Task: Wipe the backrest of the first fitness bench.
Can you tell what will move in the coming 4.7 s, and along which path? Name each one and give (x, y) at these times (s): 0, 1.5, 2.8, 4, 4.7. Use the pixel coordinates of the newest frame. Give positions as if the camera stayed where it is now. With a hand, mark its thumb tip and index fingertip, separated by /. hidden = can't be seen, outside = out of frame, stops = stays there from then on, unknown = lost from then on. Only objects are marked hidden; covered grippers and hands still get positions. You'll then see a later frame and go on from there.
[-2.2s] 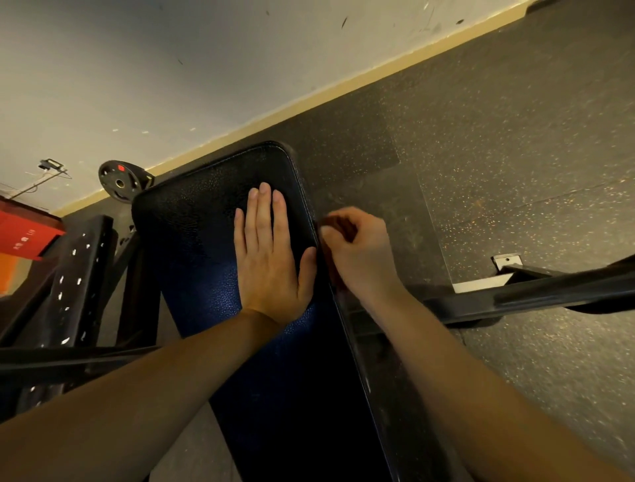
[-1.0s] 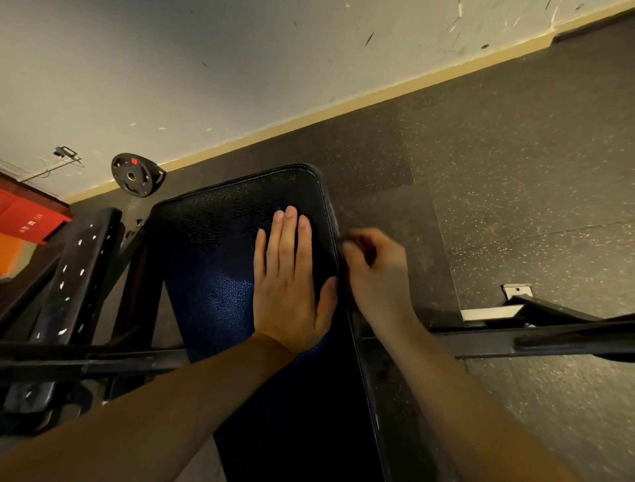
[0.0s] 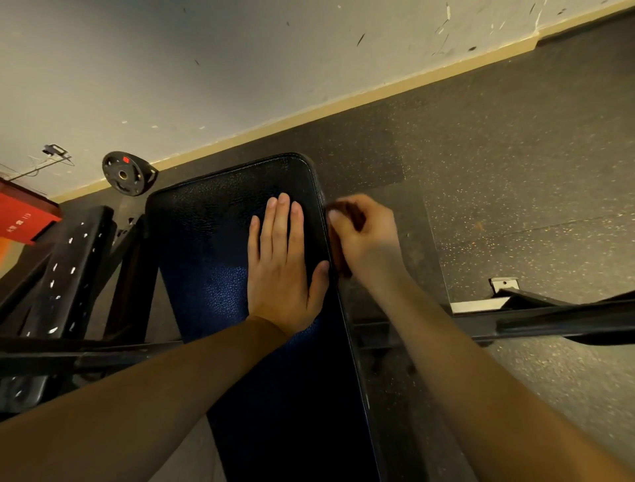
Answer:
reddish-brown cleaning cloth: (340, 231) (372, 361) (392, 456) (389, 440) (381, 418)
left hand: (321, 253)/(291, 203) (322, 254)/(291, 204) (345, 365)/(320, 317) stops
right hand: (334, 214)/(327, 211) (361, 348)/(354, 352) (382, 447)/(377, 450) (378, 432)/(371, 427) (373, 396)/(367, 392)

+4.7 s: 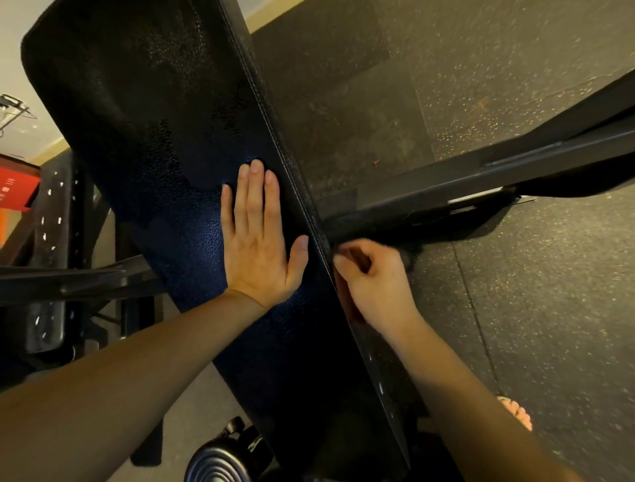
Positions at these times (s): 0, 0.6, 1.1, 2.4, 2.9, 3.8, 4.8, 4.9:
reddish-brown cleaning cloth: (349, 278) (369, 335) (388, 386) (329, 207) (321, 197) (265, 57) (274, 3) outside
right hand: (339, 258)/(332, 256) (360, 320)/(352, 318) (373, 370)/(372, 372) (335, 193)/(320, 170) (311, 199)/(328, 184) (270, 64)/(257, 41) outside outside

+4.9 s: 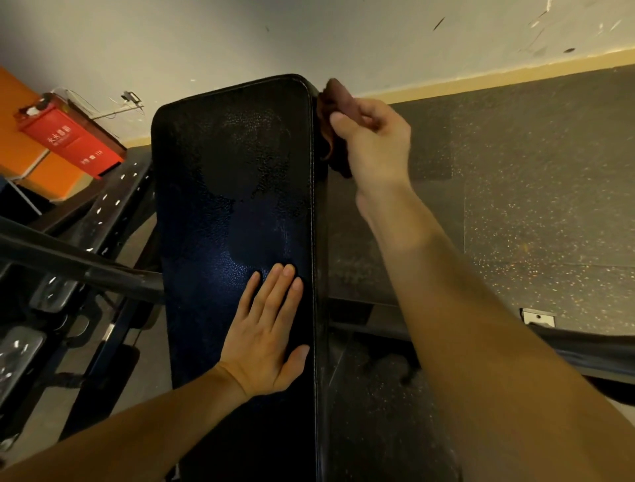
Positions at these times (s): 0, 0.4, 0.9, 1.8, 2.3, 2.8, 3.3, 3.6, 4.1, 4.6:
reddish-brown cleaning cloth: (335, 127) (352, 221) (329, 297) (328, 270) (328, 346) (328, 419) (333, 374) (332, 376) (317, 404) (346, 302)
right hand: (338, 120)/(338, 106) (354, 210)/(353, 194) (331, 291)/(331, 279) (337, 259)/(335, 248) (333, 331)/(330, 322) (331, 405)/(325, 395) (336, 361)/(330, 350) (337, 363)/(332, 353) (328, 379)/(322, 373) (337, 299)/(342, 294)

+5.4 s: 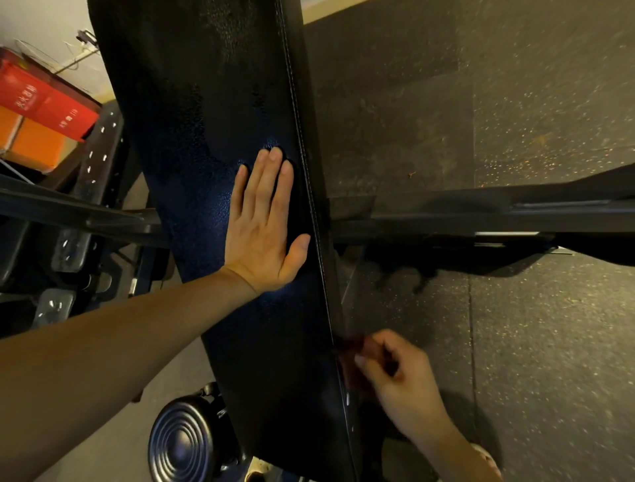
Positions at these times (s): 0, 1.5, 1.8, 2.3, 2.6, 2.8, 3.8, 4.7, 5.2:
reddish-brown cleaning cloth: (355, 360) (361, 422) (356, 412) (361, 446) (353, 369) (364, 451) (361, 455) (365, 445) (361, 433)
left hand: (310, 222)/(281, 160) (325, 337)/(296, 291) (326, 337)/(297, 289) (326, 340)/(299, 292) (327, 341)/(299, 293) (326, 340)/(298, 294) (323, 341)/(301, 304) stops
right hand: (356, 356)/(350, 351) (356, 422)/(352, 424) (352, 411)/(349, 408) (357, 441)/(349, 438) (349, 369)/(345, 359) (357, 449)/(353, 445) (362, 451)/(352, 456) (363, 439)/(356, 436) (360, 425)/(353, 421)

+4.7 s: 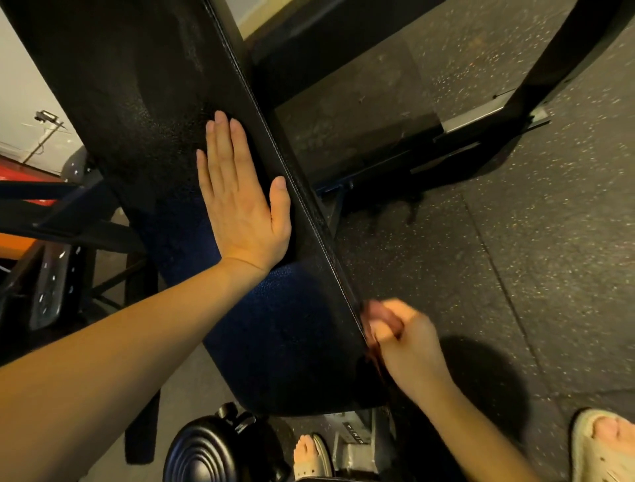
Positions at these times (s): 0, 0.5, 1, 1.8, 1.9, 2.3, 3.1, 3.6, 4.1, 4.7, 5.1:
reddish-brown cleaning cloth: (377, 323) (363, 299) (335, 237) (344, 210) (322, 164) (325, 160) (322, 214) (352, 284) (375, 337) (379, 322) (375, 378)
left hand: (274, 170)/(227, 124) (275, 172)/(227, 125) (276, 172)/(229, 125) (277, 174)/(230, 126) (278, 174)/(231, 126) (278, 173)/(231, 126) (278, 174)/(231, 125) (278, 174)/(232, 127) (278, 174)/(231, 126) (281, 182)/(234, 129) (274, 344)/(247, 283)
right hand: (373, 318)/(362, 315) (360, 291)/(348, 287) (333, 224)/(324, 224) (350, 205)/(341, 183) (329, 164)/(324, 141) (339, 148)/(345, 122) (310, 202)/(309, 188) (347, 274)/(342, 255) (371, 315)/(361, 308) (377, 298)/(373, 291) (362, 347)/(363, 353)

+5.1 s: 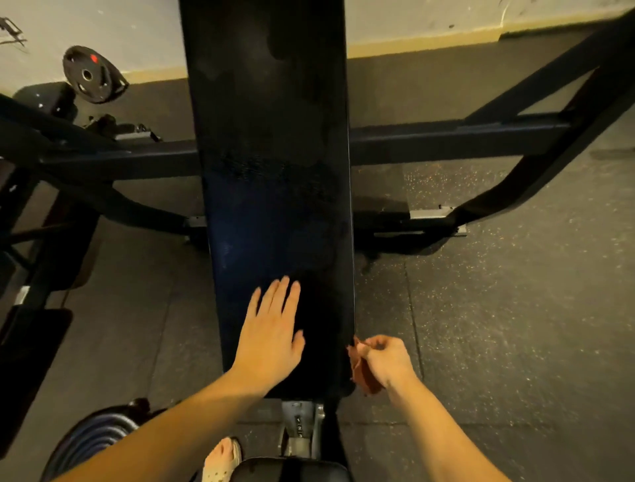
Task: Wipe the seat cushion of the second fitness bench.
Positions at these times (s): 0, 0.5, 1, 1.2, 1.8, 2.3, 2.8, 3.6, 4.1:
reddish-brown cleaning cloth: (362, 368) (179, 272) hidden hidden hidden hidden outside outside outside
left hand: (302, 330)/(293, 283) (137, 255)/(163, 250) unknown
right hand: (356, 347)/(359, 350) (197, 241)/(172, 200) unknown

